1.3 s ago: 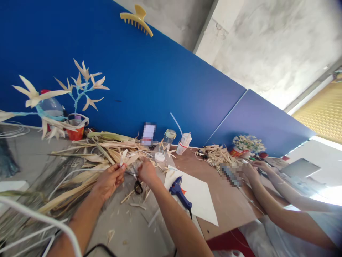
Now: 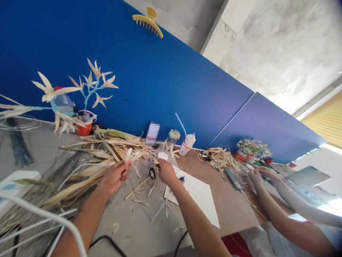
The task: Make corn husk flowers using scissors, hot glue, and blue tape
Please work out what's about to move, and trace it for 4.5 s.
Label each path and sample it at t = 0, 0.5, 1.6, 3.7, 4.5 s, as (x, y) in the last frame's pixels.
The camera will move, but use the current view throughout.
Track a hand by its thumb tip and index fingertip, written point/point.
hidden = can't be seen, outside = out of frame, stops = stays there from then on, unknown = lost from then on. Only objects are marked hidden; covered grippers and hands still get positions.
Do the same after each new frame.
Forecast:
small corn husk flower: (128, 156) (128, 156) (136, 159) hidden (130, 158)
black-handled scissors: (152, 170) (158, 166) (158, 166) (158, 166) (152, 173)
left hand: (132, 162)/(130, 165) (132, 163)/(130, 165) (140, 167)/(137, 170) unknown
right hand: (162, 170)/(158, 163) (139, 176)/(139, 168) (140, 169)/(142, 165) (148, 166)/(148, 168) (156, 165)/(156, 165)

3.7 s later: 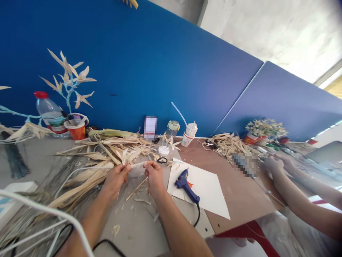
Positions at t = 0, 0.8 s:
black-handled scissors: (159, 161) (153, 169)
right hand: (145, 164)/(145, 166) (154, 161)/(154, 162)

